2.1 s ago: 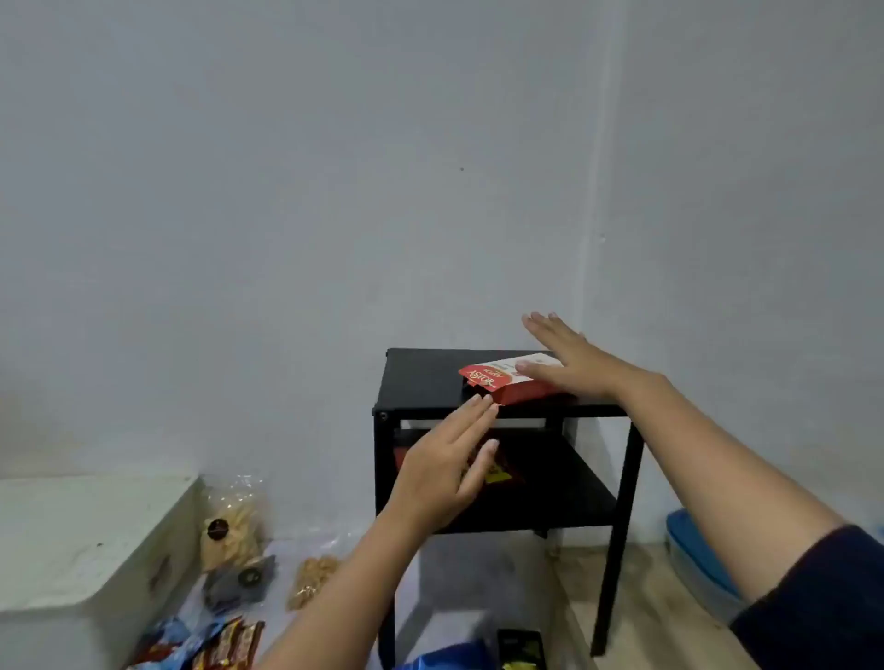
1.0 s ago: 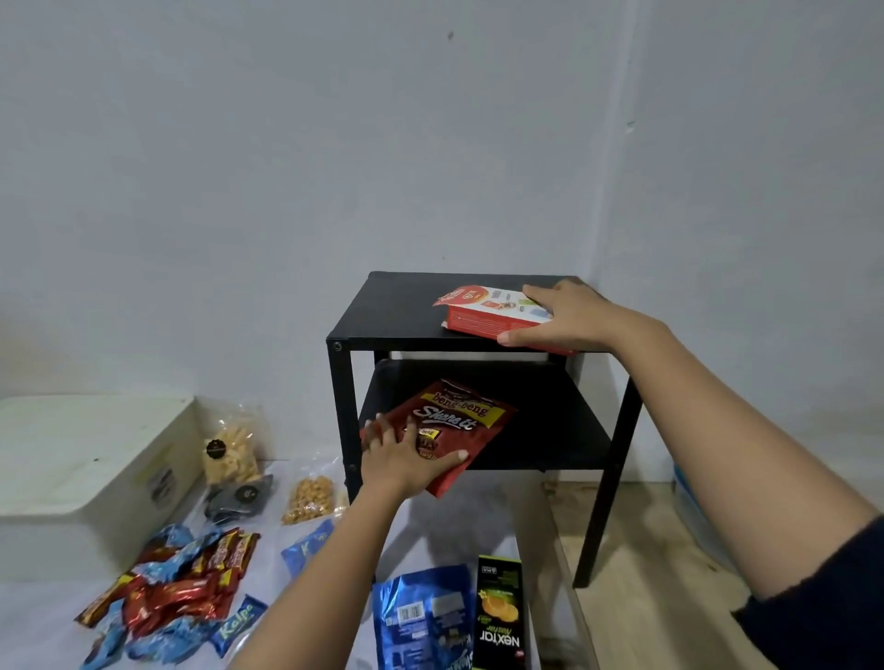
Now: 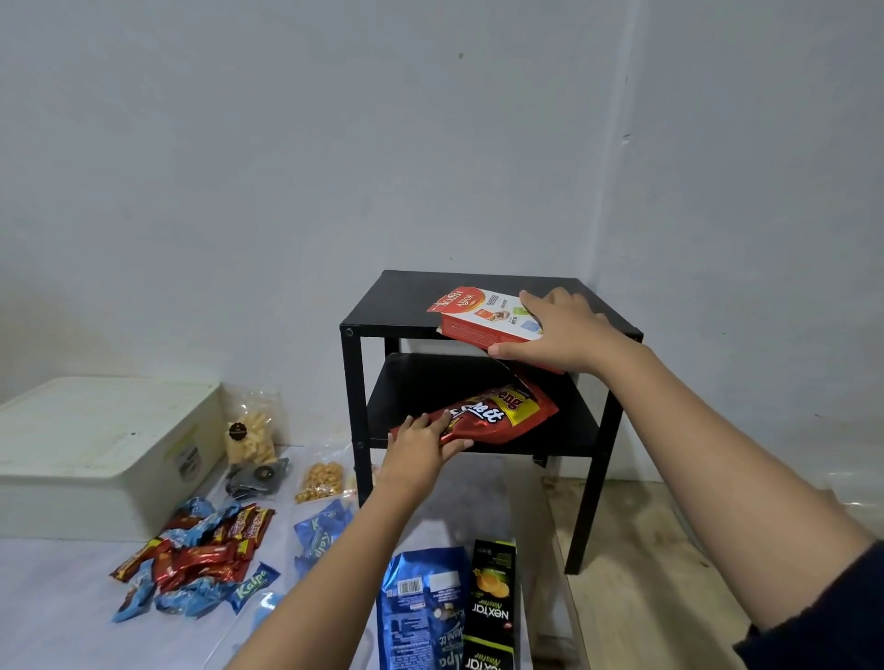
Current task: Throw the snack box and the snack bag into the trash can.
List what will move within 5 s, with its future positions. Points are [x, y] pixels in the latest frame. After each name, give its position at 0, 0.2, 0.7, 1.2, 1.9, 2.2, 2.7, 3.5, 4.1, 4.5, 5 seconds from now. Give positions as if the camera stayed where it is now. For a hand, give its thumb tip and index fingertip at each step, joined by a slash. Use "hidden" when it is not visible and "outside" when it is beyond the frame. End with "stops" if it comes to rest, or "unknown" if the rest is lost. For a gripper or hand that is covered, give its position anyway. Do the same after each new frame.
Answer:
red and white snack box: [492, 318] [489, 326] [137, 516] outside outside outside outside stops
red snack pouch with yellow label: [483, 416] [478, 418] [200, 601] outside hidden outside outside hidden hidden hidden hidden
left hand: [467, 439]/[447, 407] [458, 448]/[435, 414] outside/[123, 627] unknown
right hand: [488, 346]/[519, 287] [484, 355]/[519, 289] [117, 572]/[224, 441] unknown

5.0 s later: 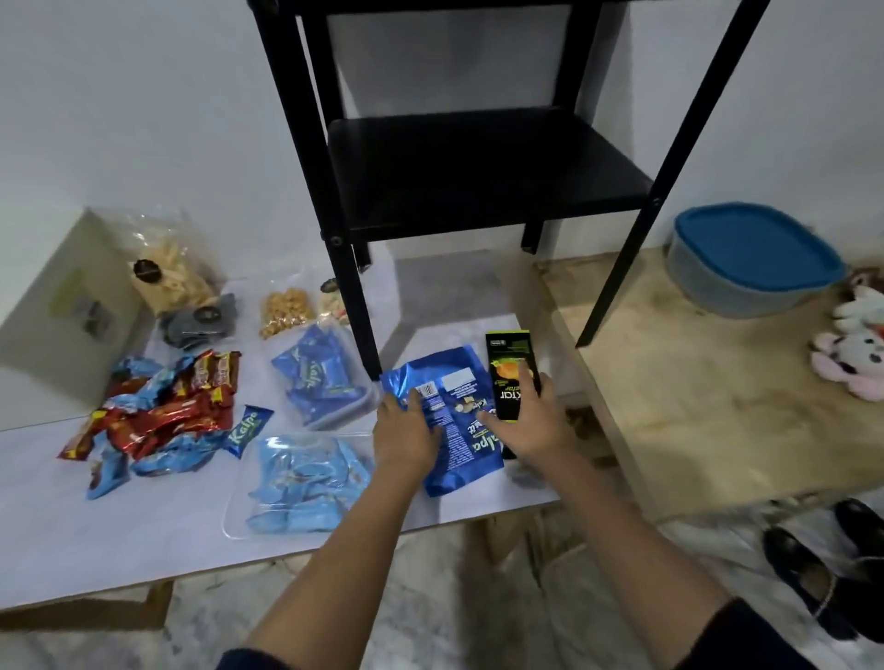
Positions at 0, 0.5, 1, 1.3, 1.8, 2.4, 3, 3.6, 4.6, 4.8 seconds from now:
blue Kalpa snack pouch: [447, 419] [453, 420] [472, 410] [450, 396] outside outside outside outside hidden hidden
black Nextar snack box: [514, 384] [518, 387] [524, 375] [506, 351] [125, 586] outside outside outside hidden hidden
left hand: [440, 421]/[411, 384] [447, 427]/[413, 396] [463, 411]/[443, 375] [439, 401]/[410, 357] outside unknown
right hand: [476, 410]/[522, 360] [497, 424]/[530, 365] [509, 415]/[540, 351] [502, 409]/[523, 324] outside/[121, 548] outside outside outside outside outside

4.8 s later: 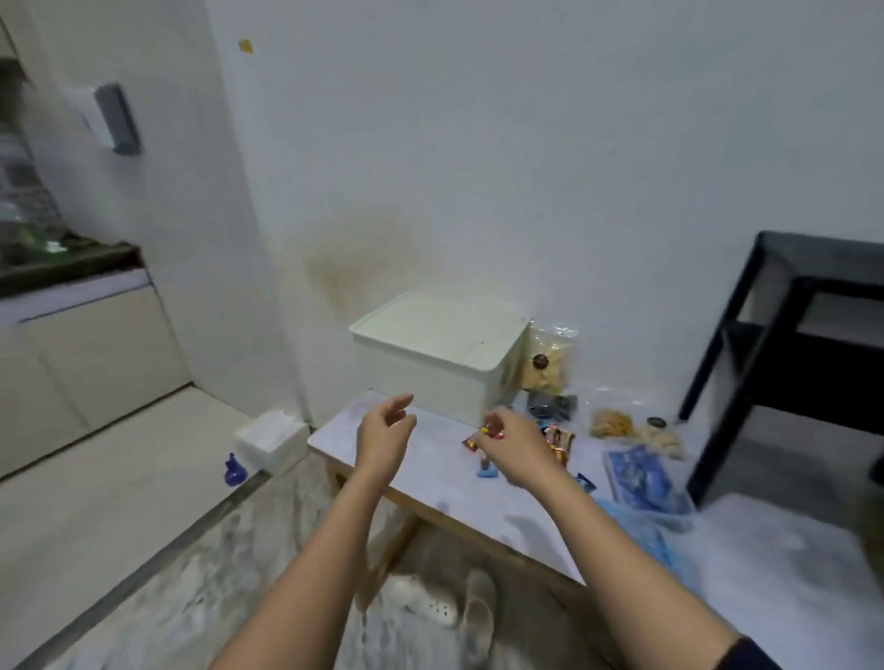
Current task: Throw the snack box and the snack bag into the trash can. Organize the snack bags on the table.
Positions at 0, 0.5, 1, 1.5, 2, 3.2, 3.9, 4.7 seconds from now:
clear zip bag of yellow snacks: [546, 362] [546, 362] [546, 362] [559, 365] [583, 332] [630, 334] [613, 333] [616, 327]
left hand: [407, 419]/[407, 397] [599, 420]/[598, 402] [564, 367]/[564, 357] [560, 351]/[534, 343] [573, 300]/[571, 297] [612, 276]/[614, 281] [616, 275]/[616, 280] [612, 264]/[613, 269]
right hand: [472, 438]/[477, 424] [680, 438]/[677, 427] [618, 379]/[619, 374] [581, 338]/[586, 336] [614, 304]/[610, 300] [670, 289]/[666, 286] [624, 281]/[626, 286] [624, 268]/[621, 273]

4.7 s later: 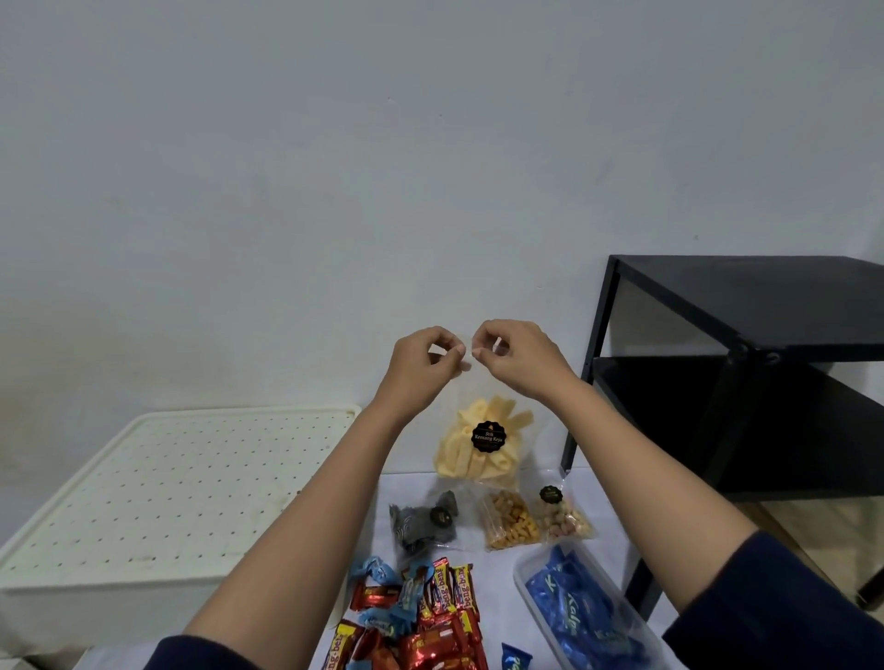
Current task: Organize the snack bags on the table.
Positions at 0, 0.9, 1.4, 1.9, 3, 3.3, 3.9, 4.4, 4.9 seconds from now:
clear zip bag of yellow snacks: [485, 430] [469, 426] [466, 423] [467, 420] [446, 399] [449, 397] [449, 399] [467, 396] [461, 401]
left hand: [459, 345]/[463, 354] [450, 339]/[454, 348] [463, 341]/[464, 347] [467, 339]/[466, 343] [423, 323]/[423, 324] [426, 323]/[426, 323] [441, 322]/[441, 327] [453, 319]/[451, 323] [461, 323]/[458, 327]
right hand: [477, 348]/[475, 356] [474, 345]/[474, 353] [480, 347]/[479, 356] [488, 346]/[487, 356] [496, 330]/[504, 335] [501, 327]/[511, 332] [484, 334]/[490, 340] [486, 324]/[485, 333] [481, 329]/[486, 334]

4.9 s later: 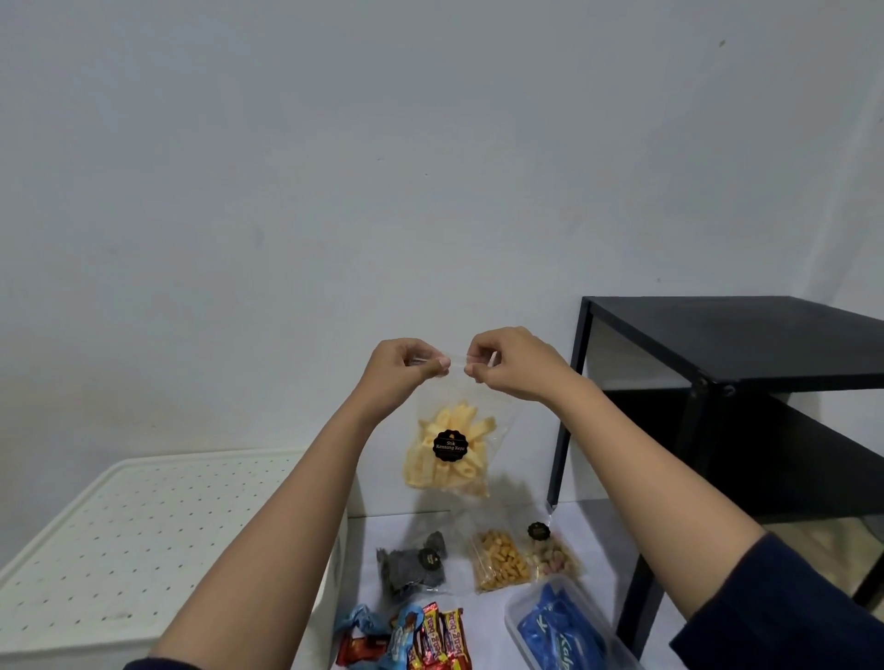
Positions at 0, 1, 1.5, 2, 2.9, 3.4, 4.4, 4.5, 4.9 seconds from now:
clear zip bag of yellow snacks: [450, 438] [464, 437] [445, 435] [428, 444] [400, 497] stops
clear zip bag of dark swirl snacks: [413, 566] [413, 566] [413, 566] [413, 566] [413, 566] [413, 566] [437, 565] [431, 548] [435, 454]
left hand: [448, 362]/[445, 367] [441, 357]/[441, 361] [413, 356]/[415, 357] [393, 372]/[397, 372] [361, 447]/[364, 448] [367, 442]/[370, 445] [456, 507]/[456, 513] [446, 490]/[446, 494] [427, 418]/[430, 421]
right hand: [467, 367]/[472, 372] [482, 363]/[479, 369] [494, 369]/[496, 373] [480, 379]/[483, 380] [435, 450]/[432, 453] [444, 448]/[437, 447] [492, 551]/[487, 548] [484, 531]/[482, 527] [460, 432]/[460, 435]

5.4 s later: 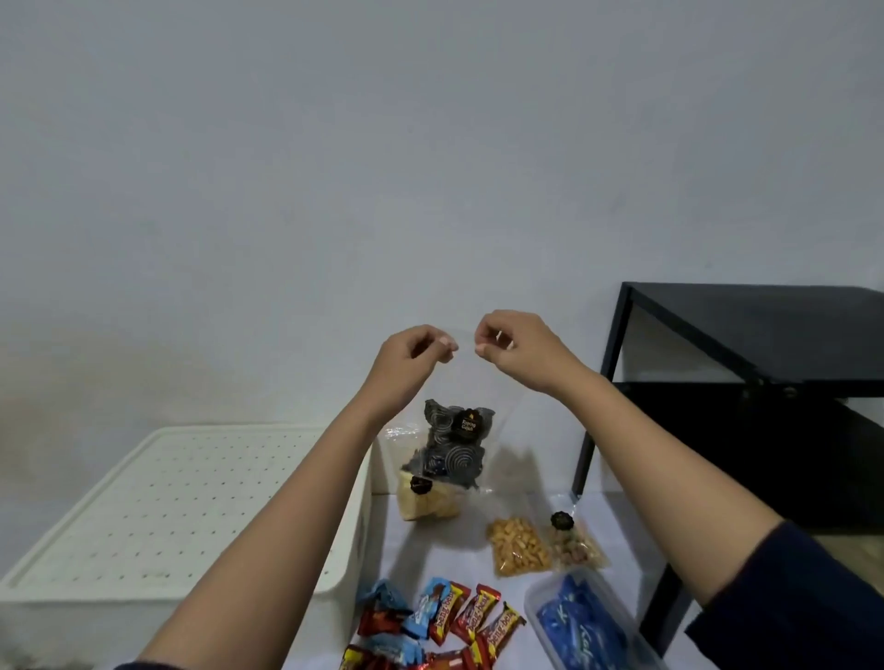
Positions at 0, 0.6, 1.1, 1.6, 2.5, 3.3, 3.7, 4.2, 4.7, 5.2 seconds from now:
clear zip bag of dark swirl snacks: [452, 438] [470, 424] [478, 425] [473, 423] [464, 420] [459, 411] [457, 407] [461, 406] [485, 414] [489, 432]
left hand: [446, 341]/[459, 350] [462, 317]/[466, 322] [454, 316]/[456, 320] [473, 321]/[474, 329] [451, 309]/[450, 311] [458, 304]/[456, 306] [465, 308]/[465, 311] [454, 308]/[452, 314] [445, 318]/[444, 324] [474, 326]/[475, 331]
right hand: [480, 347]/[482, 354] [480, 316]/[480, 323] [476, 307]/[471, 316] [485, 325]/[488, 332] [512, 322]/[523, 329] [493, 307]/[498, 316] [489, 312]/[491, 320] [514, 316]/[515, 320] [519, 314]/[522, 317] [511, 329]/[511, 334]

